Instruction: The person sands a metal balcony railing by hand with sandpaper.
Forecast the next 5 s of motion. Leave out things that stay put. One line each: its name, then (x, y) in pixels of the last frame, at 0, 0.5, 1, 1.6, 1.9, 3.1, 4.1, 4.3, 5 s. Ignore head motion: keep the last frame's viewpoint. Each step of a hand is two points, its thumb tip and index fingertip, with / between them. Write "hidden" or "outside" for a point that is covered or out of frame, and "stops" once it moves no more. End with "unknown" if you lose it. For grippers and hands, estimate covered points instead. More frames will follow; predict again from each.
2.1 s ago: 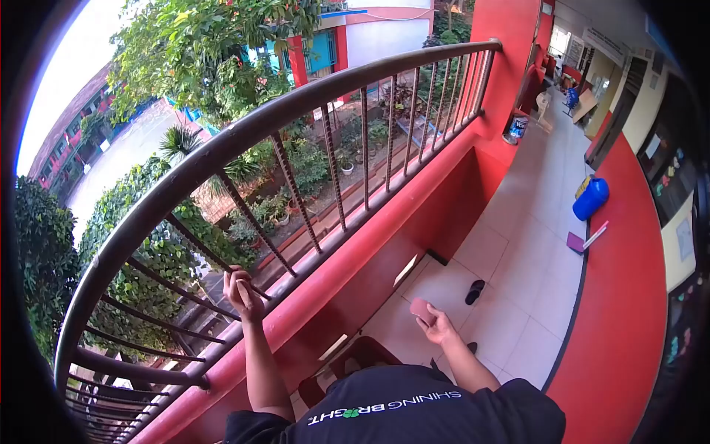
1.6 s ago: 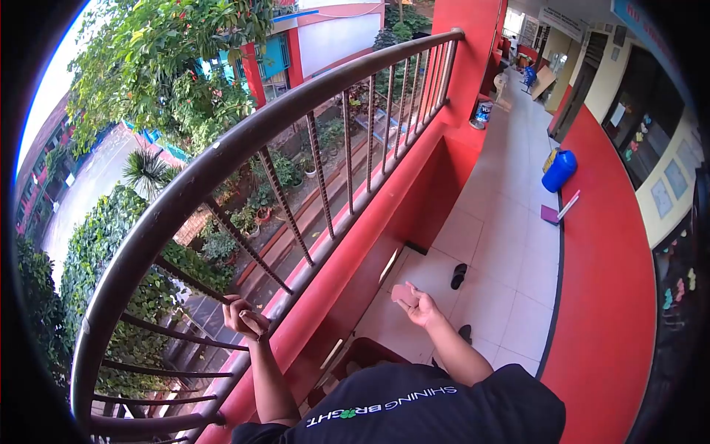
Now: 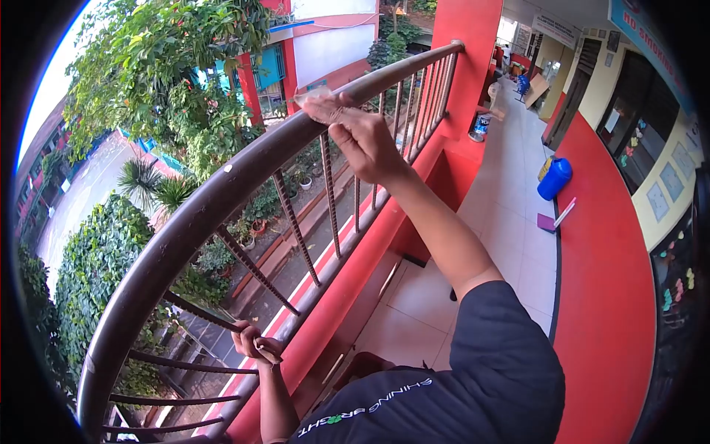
flat reddish sandpaper piece with pale backing: (313, 99) (397, 59) (366, 74) (389, 61) (389, 60) (408, 62) (383, 65) (389, 62) (369, 80)
folded worn brown sandpaper with white specks: (267, 352) (328, 262) (296, 219) (295, 217) (296, 217) (304, 217) stops
left hand: (257, 339)/(255, 331) (325, 241)/(312, 223) (294, 206)/(278, 190) (292, 207)/(278, 192) (293, 209)/(277, 194) (298, 205)/(285, 190) (305, 209)/(281, 191) (306, 208)/(282, 189) (301, 208)/(287, 191)
right hand: (332, 125)/(309, 109) (399, 64)/(389, 59) (372, 91)/(358, 79) (385, 55)/(380, 64) (379, 57)/(380, 64) (417, 51)/(407, 55) (401, 71)/(376, 68) (409, 68)/(380, 65) (382, 113)/(365, 78)

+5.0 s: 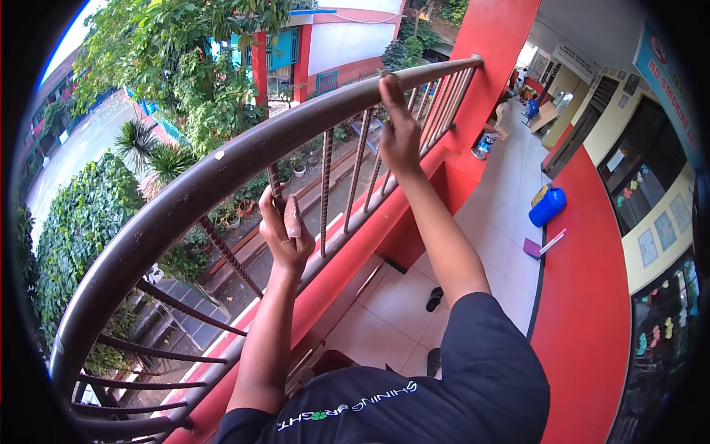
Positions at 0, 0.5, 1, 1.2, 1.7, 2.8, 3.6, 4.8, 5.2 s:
flat reddish sandpaper piece with pale backing: (387, 81) (405, 83) (430, 223) (421, 281) (417, 151) (359, 79) (380, 74) (428, 282) (438, 284)
folded worn brown sandpaper with white specks: (292, 218) (291, 215) (289, 214) (288, 214) (291, 216) (292, 218) (291, 218) (277, 210) (278, 215)
left hand: (293, 206)/(281, 186) (289, 206)/(288, 191) (287, 205)/(281, 189) (286, 204)/(284, 188) (291, 203)/(277, 182) (292, 205)/(279, 185) (289, 205)/(288, 190) (281, 202)/(288, 195) (280, 204)/(291, 198)
right hand: (394, 119)/(384, 78) (377, 136)/(352, 102) (431, 231)/(429, 214) (421, 286)/(420, 278) (420, 160)/(419, 144) (363, 102)/(358, 78) (382, 90)/(377, 70) (436, 274)/(427, 276) (447, 275)/(442, 277)

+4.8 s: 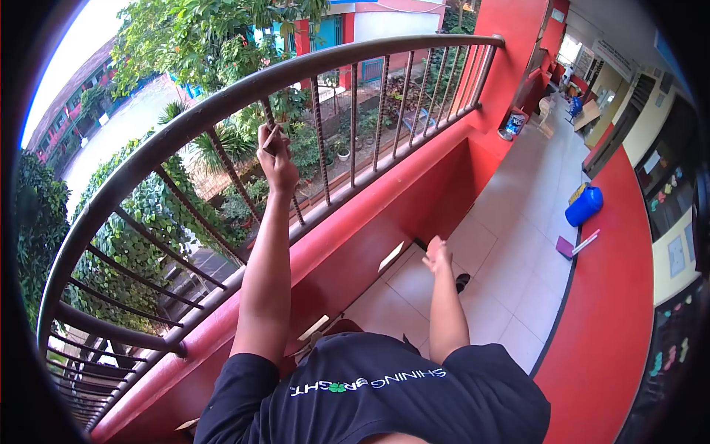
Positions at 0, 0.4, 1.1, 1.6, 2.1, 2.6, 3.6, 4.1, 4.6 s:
flat reddish sandpaper piece with pale backing: (435, 248) (446, 251) (410, 32) (389, 44) (343, 52) (347, 51) (350, 36) (325, 42) (336, 41)
folded worn brown sandpaper with white specks: (271, 139) (270, 141) (278, 157) (283, 186) hidden hidden hidden hidden (281, 58)
left hand: (272, 130)/(282, 130) (270, 130)/(283, 131) (276, 139)/(281, 137) (289, 156)/(287, 152) (281, 162)/(283, 160) (281, 162)/(286, 159) (286, 156)/(296, 154) (275, 144)/(285, 141) (281, 52)/(298, 55)
right hand: (442, 240)/(435, 242) (455, 243)/(450, 245) (411, 29)/(411, 31) (394, 36)/(398, 43) (343, 40)/(353, 49) (344, 43)/(362, 49) (354, 34)/(363, 39) (338, 36)/(336, 40) (347, 38)/(350, 40)

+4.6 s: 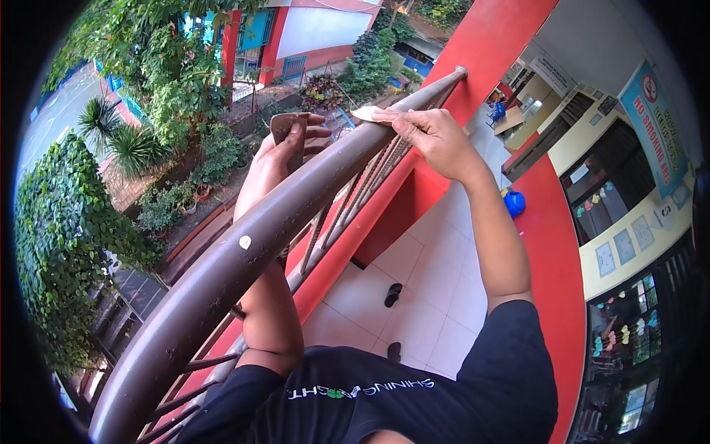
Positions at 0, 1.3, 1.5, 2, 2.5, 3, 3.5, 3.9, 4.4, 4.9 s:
flat reddish sandpaper piece with pale backing: (368, 113) (374, 98) (353, 108) (408, 92) (362, 122) (401, 88) (364, 127) (366, 101) (349, 120) (376, 97)
folded worn brown sandpaper with white specks: (287, 127) (277, 170) (274, 166) (275, 168) stops
left hand: (292, 120)/(312, 124) (297, 158)/(312, 171) (294, 157)/(308, 169) (291, 158)/(312, 176) (293, 161)/(317, 174) (286, 178)/(316, 184) (282, 172)/(316, 183) (291, 172)/(320, 180) (293, 170)/(317, 172) (287, 179)/(315, 177)
right hand: (394, 122)/(384, 114) (397, 115)/(385, 106) (375, 135)/(361, 117) (416, 103)/(409, 97) (377, 160)/(366, 135) (391, 146)/(381, 124) (382, 156)/(373, 129) (388, 109)/(378, 104) (374, 141)/(362, 125) (396, 104)/(387, 100)

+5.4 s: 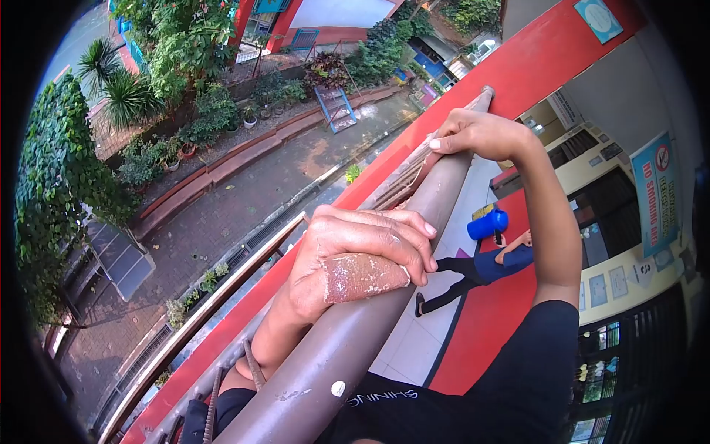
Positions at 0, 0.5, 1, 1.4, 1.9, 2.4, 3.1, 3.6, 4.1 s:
flat reddish sandpaper piece with pale backing: (432, 155) (440, 145) (446, 138) (459, 121) (417, 156) (469, 137) (413, 199) (475, 138) (442, 173)
folded worn brown sandpaper with white specks: (365, 276) (365, 276) (367, 277) (364, 277) (362, 274) (365, 279) (326, 320) stops
left hand: (388, 295)/(415, 278) (393, 296)/(413, 280) (390, 309)/(416, 289) (390, 295)/(415, 281) (376, 286)/(411, 273) (394, 297)/(419, 285) (365, 321)/(392, 306) (361, 328)/(384, 310) (371, 325)/(391, 306)
right hand: (434, 144)/(440, 155) (443, 140)/(451, 147) (456, 124)/(453, 130) (468, 116)/(465, 121) (453, 165)/(437, 156) (484, 161)/(470, 146) (466, 216)/(445, 189) (491, 154)/(474, 145) (478, 202)/(451, 180)

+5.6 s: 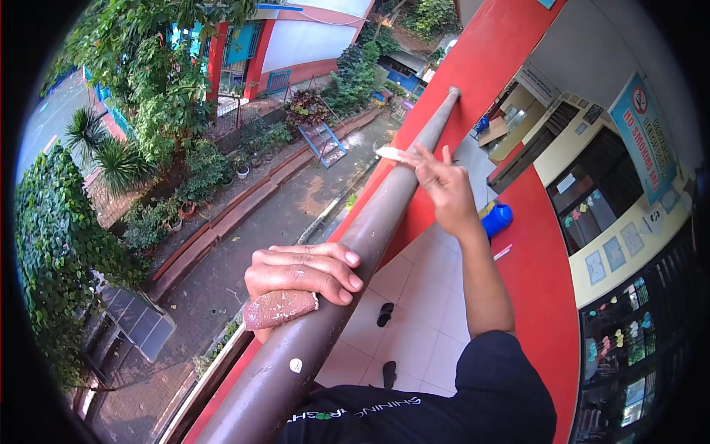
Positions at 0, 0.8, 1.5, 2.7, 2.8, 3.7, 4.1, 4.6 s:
flat reddish sandpaper piece with pale backing: (390, 153) (429, 115) (442, 117) (360, 310) (431, 269) (391, 231) (439, 198) (347, 354)
folded worn brown sandpaper with white specks: (280, 309) (279, 307) (273, 306) (267, 295) (267, 294) (274, 299) (309, 358) (184, 338)
left hand: (304, 317)/(322, 292) (303, 303)/(328, 301) (304, 325)/(324, 299) (270, 300)/(277, 284) (272, 297)/(278, 282) (275, 298)/(289, 286) (312, 360)/(300, 340) (187, 375)/(178, 362)
right hand: (419, 164)/(401, 159) (444, 116)/(432, 114) (451, 125)/(443, 121) (379, 327)/(373, 306) (439, 298)/(429, 270) (385, 263)/(385, 231) (420, 215)/(433, 185) (341, 387)/(323, 359)

